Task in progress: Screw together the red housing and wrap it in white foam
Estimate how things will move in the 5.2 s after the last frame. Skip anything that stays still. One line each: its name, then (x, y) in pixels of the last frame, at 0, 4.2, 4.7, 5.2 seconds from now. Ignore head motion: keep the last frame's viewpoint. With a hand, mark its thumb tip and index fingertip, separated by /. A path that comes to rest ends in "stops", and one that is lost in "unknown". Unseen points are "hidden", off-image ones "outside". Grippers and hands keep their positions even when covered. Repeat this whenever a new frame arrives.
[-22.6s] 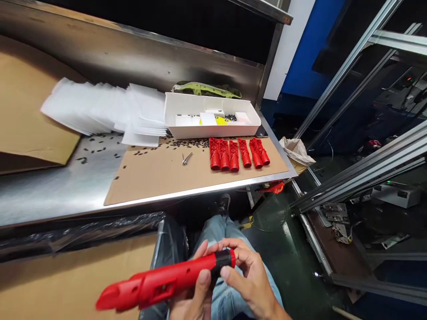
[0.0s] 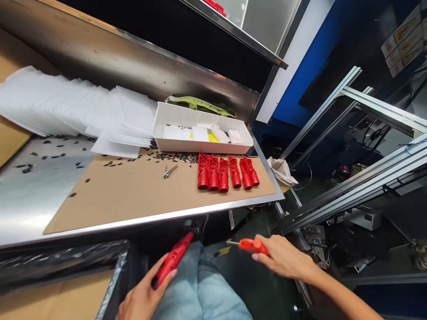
red housing with black grip: (173, 259) hidden (203, 142) (201, 148)
orange tool with metal tip: (252, 246) hidden hidden (256, 200)
white foam sleeve: hidden (129, 103) (173, 116) (172, 116)
left hand: (172, 267)/(167, 259) (119, 104)/(119, 106) (164, 117)/(164, 114) (165, 120)/(167, 116)

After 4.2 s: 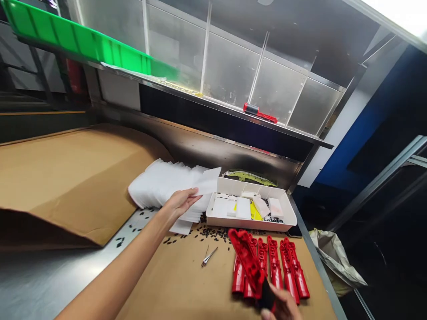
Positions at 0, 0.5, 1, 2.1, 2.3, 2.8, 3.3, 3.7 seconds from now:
red housing with black grip: hidden (256, 230) (252, 236) (250, 251) (249, 255) (258, 256) (254, 269) (252, 270)
white foam sleeve: (206, 182) (233, 198) (233, 200) (232, 208) (239, 206) (242, 222) (241, 215) (243, 228)
left hand: (199, 185)/(199, 185) (227, 199)/(227, 197) (227, 205)/(230, 201) (226, 211)/(229, 207) (228, 211)/(234, 207) (234, 219)/(234, 221) (235, 224)/(233, 216) (233, 225)/(235, 223)

